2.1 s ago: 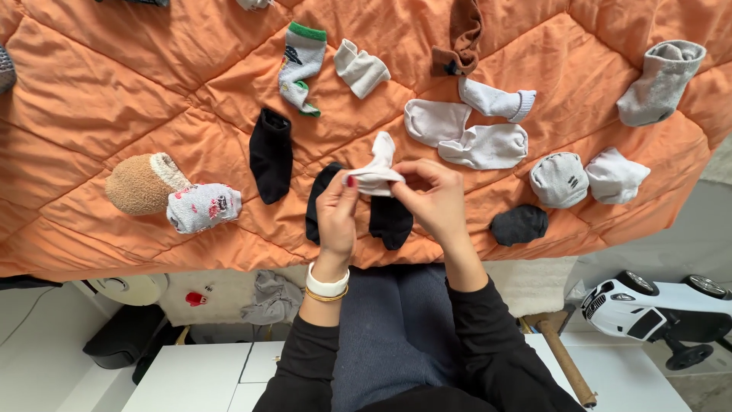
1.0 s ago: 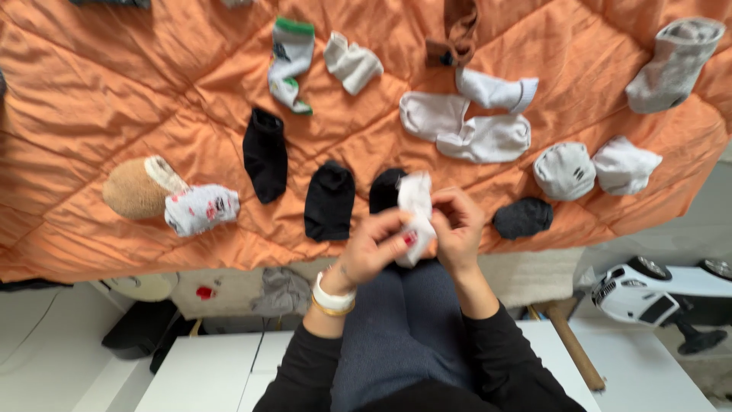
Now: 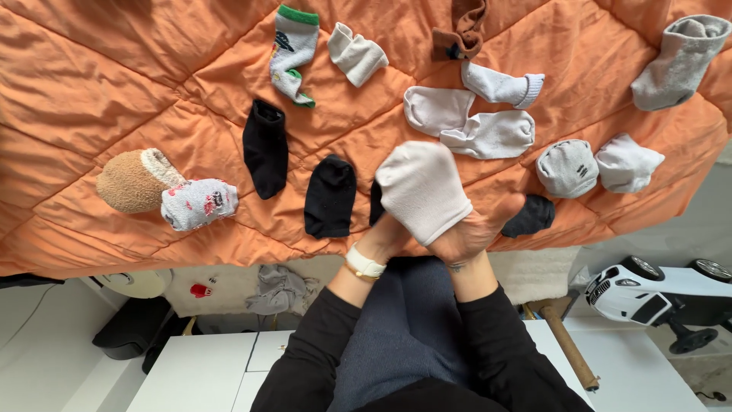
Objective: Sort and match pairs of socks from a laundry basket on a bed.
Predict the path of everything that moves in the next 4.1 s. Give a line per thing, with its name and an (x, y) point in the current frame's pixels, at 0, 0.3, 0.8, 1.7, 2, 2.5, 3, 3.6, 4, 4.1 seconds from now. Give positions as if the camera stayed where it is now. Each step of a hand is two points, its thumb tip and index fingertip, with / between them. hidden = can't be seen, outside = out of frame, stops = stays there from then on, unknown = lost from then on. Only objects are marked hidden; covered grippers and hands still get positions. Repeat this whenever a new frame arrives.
off-white ankle sock: (423, 191) (407, 187) (351, 119) (350, 117) (358, 127) (374, 130) (396, 153) (459, 171) (665, 161) outside
off-white ankle sock: (438, 109) (438, 109) (438, 109) (408, 103) (424, 108) (429, 119) (407, 133) (462, 169) (669, 160) outside
left hand: (412, 188)/(437, 184) (381, 164)/(394, 159) (336, 93)/(325, 87) (367, 140)/(360, 135) (372, 146)/(370, 135) (393, 156)/(391, 147) (395, 165)/(397, 162) (443, 161)/(451, 160) (480, 168)/(482, 130) (481, 161)/(481, 130)
right hand: (519, 205)/(417, 172) (445, 186)/(405, 174) (460, 134)/(469, 121) (417, 125)/(428, 120) (427, 130)/(434, 124) (436, 133)/(438, 122) (417, 170)/(415, 156) (496, 162)/(479, 156) (649, 166)/(675, 156) (714, 160)/outside

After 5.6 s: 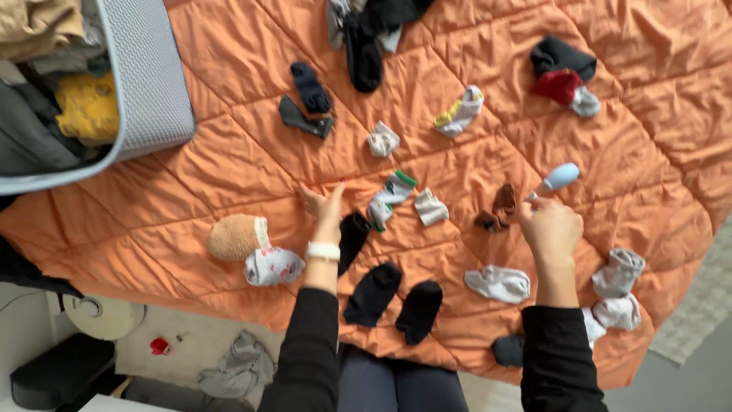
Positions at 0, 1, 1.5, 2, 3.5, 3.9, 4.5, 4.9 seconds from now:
white ankle sock: hidden outside outside outside (495, 217) (493, 210) (491, 203) (491, 203)
white sock with ribbed cuff: (533, 200) (563, 223) stops
white and yellow sock: (460, 112) (460, 112) (460, 112) (460, 112) (460, 112) (464, 88) (454, 223) (461, 313)
white and yellow sock: hidden hidden outside outside hidden hidden (437, 224) (457, 301)
large black sock: (395, 11) (395, 11) (395, 11) (395, 11) (395, 11) (441, 85) (492, 156) (492, 156)
beige sock with lettering: hidden outside (419, 2) (397, 69) hidden hidden hidden hidden
left hand: (348, 181)/(311, 175) (366, 151)/(351, 173) (364, 155)/(355, 171) (363, 155)/(357, 168) (379, 52)/(359, 35) (358, 36)/(339, 37) (429, 234)/(432, 222) (465, 341)/(466, 323)
right hand: (519, 204)/(527, 203) (383, 39)/(390, 15) (369, 34)/(387, 37) outside (502, 199)/(515, 197) (459, 110)/(468, 89) (466, 239)/(478, 233) (470, 325)/(474, 308)

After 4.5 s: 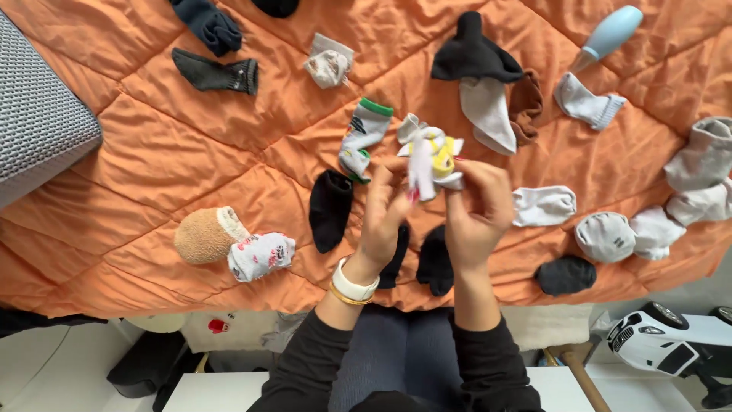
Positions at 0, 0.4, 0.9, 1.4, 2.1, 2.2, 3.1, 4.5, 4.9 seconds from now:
white ankle sock: (542, 206) (542, 206) (542, 206) (542, 206) (542, 206) (542, 206) (547, 230) (427, 193) (419, 192)
white ankle sock: (488, 112) (488, 112) (488, 112) (488, 112) (488, 112) (488, 112) (488, 112) (521, 210) (517, 208)
white and yellow sock: (440, 158) (483, 266) (452, 312) (434, 348) (512, 308) (607, 254) hidden hidden hidden
white and yellow sock: (421, 166) (470, 247) (448, 307) (432, 345) (511, 306) (605, 251) hidden hidden hidden
left hand: (406, 184)/(406, 168) (488, 297)/(483, 276) (457, 341)/(450, 335) (424, 340)/(426, 340) (482, 357)/(473, 311) (496, 350)/(492, 310) (574, 247)/(564, 238) (424, 223)/(425, 213) (420, 223)/(422, 211)
right hand: (459, 175)/(470, 162) (490, 274)/(491, 252) (476, 342)/(475, 328) (445, 357)/(438, 349) (546, 304)/(546, 296) (639, 269)/(640, 270) (613, 233)/(614, 226) (551, 213)/(560, 207) (539, 233)/(544, 238)

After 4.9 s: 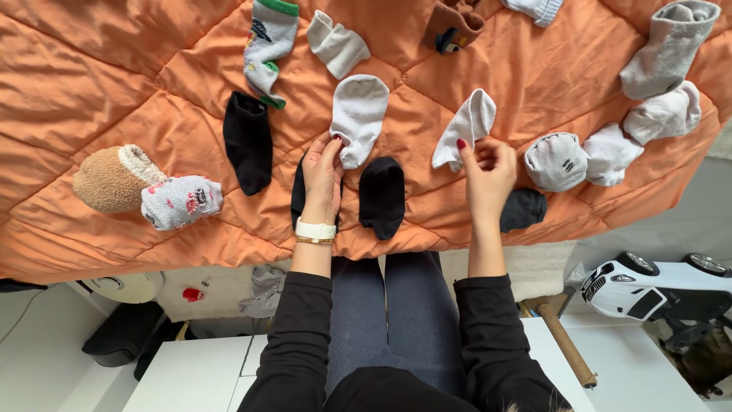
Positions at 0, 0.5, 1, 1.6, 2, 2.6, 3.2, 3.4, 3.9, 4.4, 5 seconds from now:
white ankle sock: (358, 118) (377, 159) (409, 173) (395, 190) (396, 177) (391, 167) (400, 162) (445, 164) (540, 220) (645, 229) (702, 44)
white ankle sock: (464, 129) (469, 159) (463, 183) (466, 206) (478, 203) (421, 159) (405, 152) (434, 162) (510, 220) (597, 228) (638, 61)
rolled white sock pair: (611, 154) (611, 154) (611, 154) (611, 154) (611, 154) (611, 154) (611, 154) (611, 154) (611, 154) (611, 154) (628, 177)
left hand: (338, 139)/(341, 127) (362, 157)/(364, 146) (395, 197)/(396, 196) (373, 212)/(379, 208) (379, 207)/(377, 206) (371, 185)/(389, 168) (420, 204)/(412, 194) (456, 207)/(450, 198) (548, 188)/(542, 190) (621, 211)/(612, 201) (688, 59)/(678, 6)
right hand: (472, 142)/(479, 149) (496, 166)/(486, 156) (472, 201)/(479, 203) (492, 233)/(473, 177) (469, 218)/(476, 209) (408, 221)/(407, 185) (420, 213)/(419, 184) (452, 208)/(451, 184) (535, 231)/(522, 222) (645, 230)/(628, 200) (681, 166)/(680, 154)

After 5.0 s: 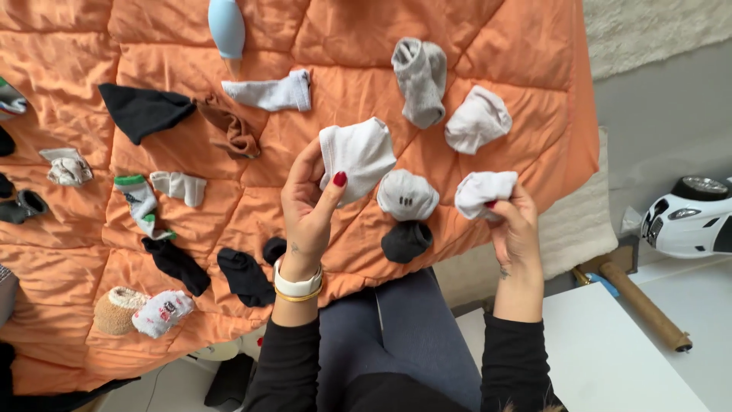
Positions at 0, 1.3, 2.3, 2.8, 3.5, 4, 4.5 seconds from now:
off-white ankle sock: (477, 119) (413, 173) (361, 174) (525, 8) outside outside outside
off-white ankle sock: (477, 119) (413, 173) (361, 174) (525, 8) outside outside outside
white ankle sock: (357, 158) hidden hidden (363, 138) (339, 27) outside hidden
white ankle sock: (357, 158) hidden hidden (363, 138) (339, 27) outside hidden
rolled white sock pair: (484, 193) (466, 175) (473, 149) stops
left hand: (344, 178)/(329, 137) (402, 169)/(404, 173) (350, 171)/(357, 160) (345, 151)/(346, 130) unknown
right hand: (482, 194)/(487, 178) (471, 165)/(497, 146) (477, 178)/(523, 147) (483, 14)/(508, 17) (497, 59)/(490, 53) (487, 107)/(479, 108) (257, 137)/(246, 142)

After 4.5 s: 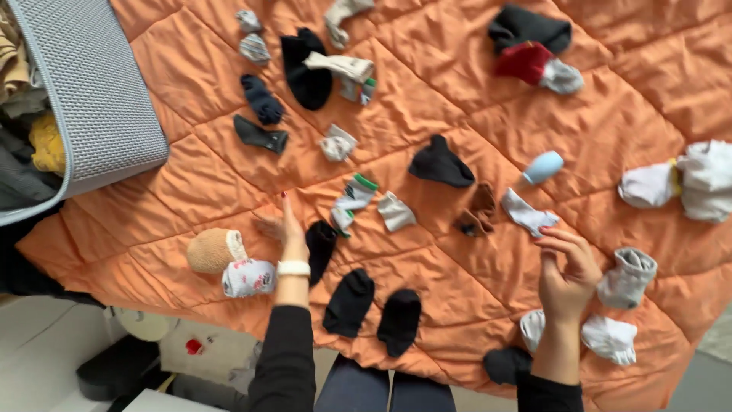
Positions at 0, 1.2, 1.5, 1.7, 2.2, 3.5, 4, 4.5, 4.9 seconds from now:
black sock: (305, 71) outside outside outside outside (371, 138) stops
navy sock: hidden hidden hidden outside outside (376, 111) (376, 111) (376, 111) hidden
dark grey sock: (530, 27) (530, 27) (530, 27) (530, 27) (530, 27) (530, 27) (508, 54) (518, 165) (485, 290)
dark grey sock: hidden outside outside outside outside hidden (441, 26) (468, 119) (426, 240)
left hand: (299, 196)/(274, 205) (309, 162)/(271, 203) (306, 163)/(269, 205) (302, 161)/(265, 202) (297, 155)/(302, 180) (296, 159)/(260, 201) (296, 167)/(304, 183) (301, 167)/(317, 174) (306, 239)/(295, 226)
right hand: (546, 243)/(539, 241) outside outside outside outside outside (453, 21)/(465, 17) (500, 135)/(488, 125) (479, 279)/(480, 260)

